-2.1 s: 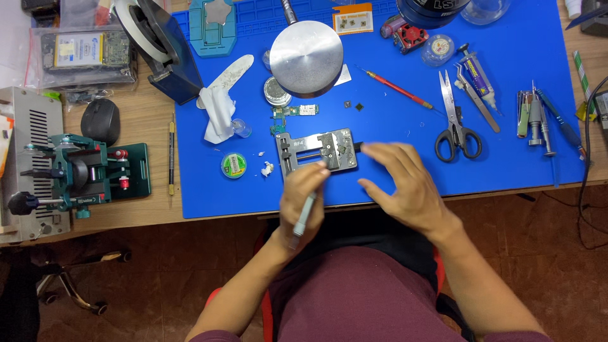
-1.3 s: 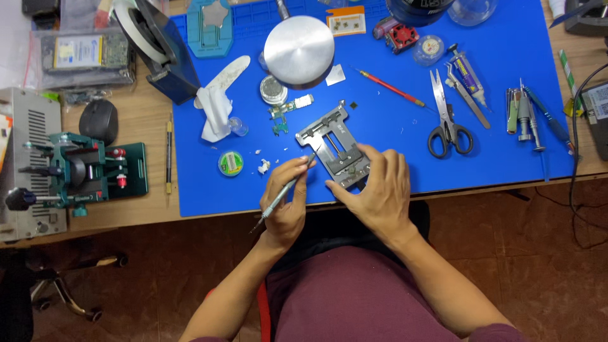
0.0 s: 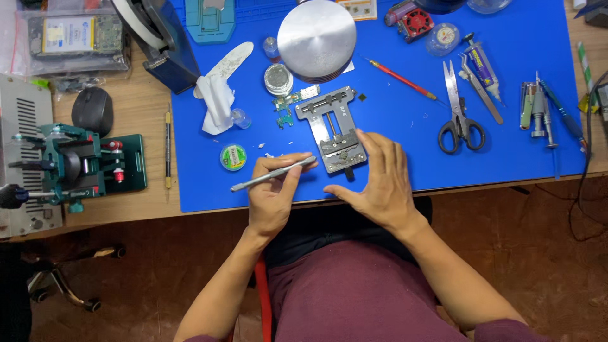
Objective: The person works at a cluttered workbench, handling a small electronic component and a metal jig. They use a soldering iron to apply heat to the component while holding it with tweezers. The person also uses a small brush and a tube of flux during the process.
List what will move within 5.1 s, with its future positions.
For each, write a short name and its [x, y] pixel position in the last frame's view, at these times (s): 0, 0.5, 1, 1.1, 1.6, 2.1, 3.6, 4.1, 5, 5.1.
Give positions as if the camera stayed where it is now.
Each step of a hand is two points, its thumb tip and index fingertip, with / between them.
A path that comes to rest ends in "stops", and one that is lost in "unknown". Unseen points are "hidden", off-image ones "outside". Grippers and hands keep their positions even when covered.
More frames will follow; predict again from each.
grey metal circuit board jig: [333, 132] [337, 132] [329, 149] [328, 143] [323, 137] stops
silver precision knife: [274, 174] [299, 154] [361, 186] [381, 200] [388, 194] [375, 191] [362, 164] [326, 163] [349, 173] [405, 164]
left hand: [301, 166]/[295, 161] [294, 175]/[260, 128] [317, 190]/[292, 139] [326, 192]/[306, 153] [351, 203]/[363, 197] [345, 174]/[347, 160] [337, 170]/[321, 151] [308, 146]/[315, 145] [340, 156]/[337, 150] [350, 161]/[340, 137]
right hand: [325, 190]/[358, 131] [335, 176]/[358, 130] [364, 173]/[348, 121] [358, 156]/[347, 113] [350, 189]/[346, 170] [351, 177]/[345, 159] [352, 178]/[345, 165] [364, 160]/[361, 164] [346, 167]/[346, 157] [368, 150]/[371, 142]

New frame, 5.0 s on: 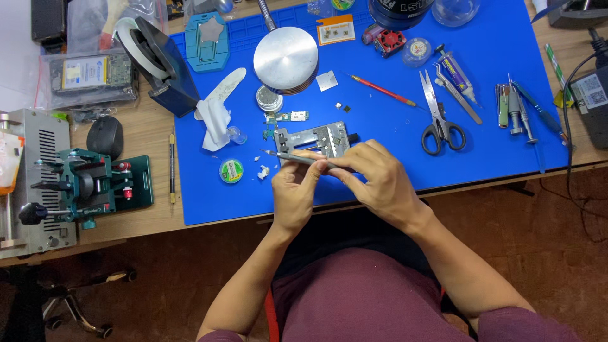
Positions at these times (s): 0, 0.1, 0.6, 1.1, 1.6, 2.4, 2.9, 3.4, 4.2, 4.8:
silver precision knife: [309, 161] [360, 152] [369, 122] stops
red-handled blade tool: [385, 91] [385, 91] [380, 89] [365, 128] [358, 152] [352, 168] [355, 169] [363, 168] [265, 161] [277, 153]
left hand: [325, 161]/[323, 156] [335, 165]/[325, 144] [303, 154]/[309, 149] [313, 142]/[314, 123] [314, 122]/[317, 124] [325, 138]/[325, 132] [322, 130]/[325, 132] [276, 118]/[286, 144] [271, 148]/[295, 158] [293, 144]/[299, 139]
right hand: [332, 170]/[331, 161] [352, 154]/[354, 147] [392, 94]/[399, 88] [376, 133]/[374, 137] [370, 159]/[367, 159] [364, 175]/[353, 179] [362, 175]/[354, 174] [369, 172]/[360, 176] outside unknown

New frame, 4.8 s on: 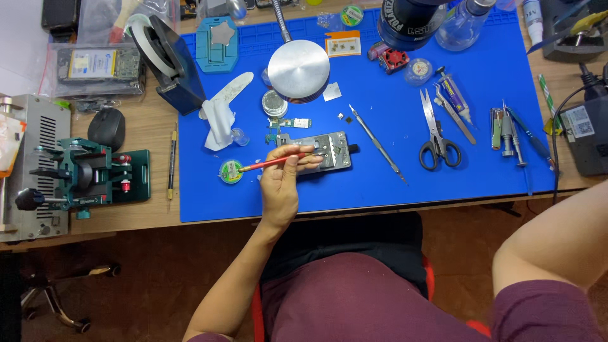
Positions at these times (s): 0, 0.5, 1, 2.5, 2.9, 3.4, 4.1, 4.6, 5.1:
red-handled blade tool: [275, 161] [279, 172] [284, 181] [304, 205] [306, 207] [306, 210] [302, 209] [311, 206] [313, 204]
black and teal hot air gun: hidden [479, 159] [424, 149] [417, 132] [411, 131] [403, 128] [413, 125] [425, 135] [413, 124]
left hand: [291, 154]/[298, 149] [297, 160]/[307, 157] [304, 175]/[308, 167] [319, 193]/[320, 182] [317, 198]/[320, 186] [316, 199]/[318, 189] [313, 197]/[316, 186] [323, 192]/[325, 183] [322, 189]/[326, 181]

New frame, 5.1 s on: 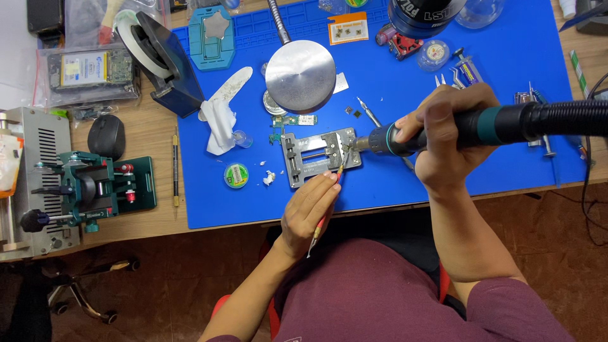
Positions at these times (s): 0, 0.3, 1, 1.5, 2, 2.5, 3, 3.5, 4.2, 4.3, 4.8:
black and teal hot air gun: [441, 131] [454, 128] [453, 132] [433, 130] [490, 138] [465, 141] [444, 137] [442, 134] [438, 134] [445, 133] [449, 135]
right hand: [439, 100]/[442, 109] [454, 95]/[455, 105] [449, 100]/[448, 110] [425, 103]/[428, 112] [492, 101]/[489, 109] [463, 107]/[464, 115] [441, 106]/[441, 115] [435, 104]/[436, 114] [433, 103]/[435, 113] [438, 103]/[441, 110] [442, 104]/[444, 114]

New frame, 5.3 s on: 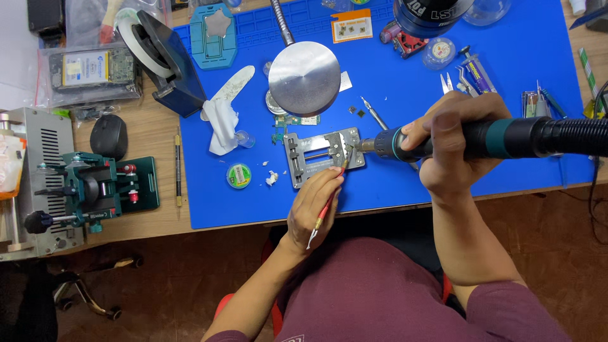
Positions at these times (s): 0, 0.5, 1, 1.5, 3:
red-handled blade tool: [329, 201] [322, 199] [296, 159] [293, 150] [297, 152]
black and teal hot air gun: [452, 141] [454, 142] [463, 132] stops
left hand: [338, 189]/[342, 178] [334, 185]/[336, 174] [308, 156]/[304, 150] [308, 149]/[299, 148] [311, 151]/[308, 148]
right hand: [444, 109]/[447, 118] [450, 110]/[452, 118] [464, 96]/[464, 106] stops

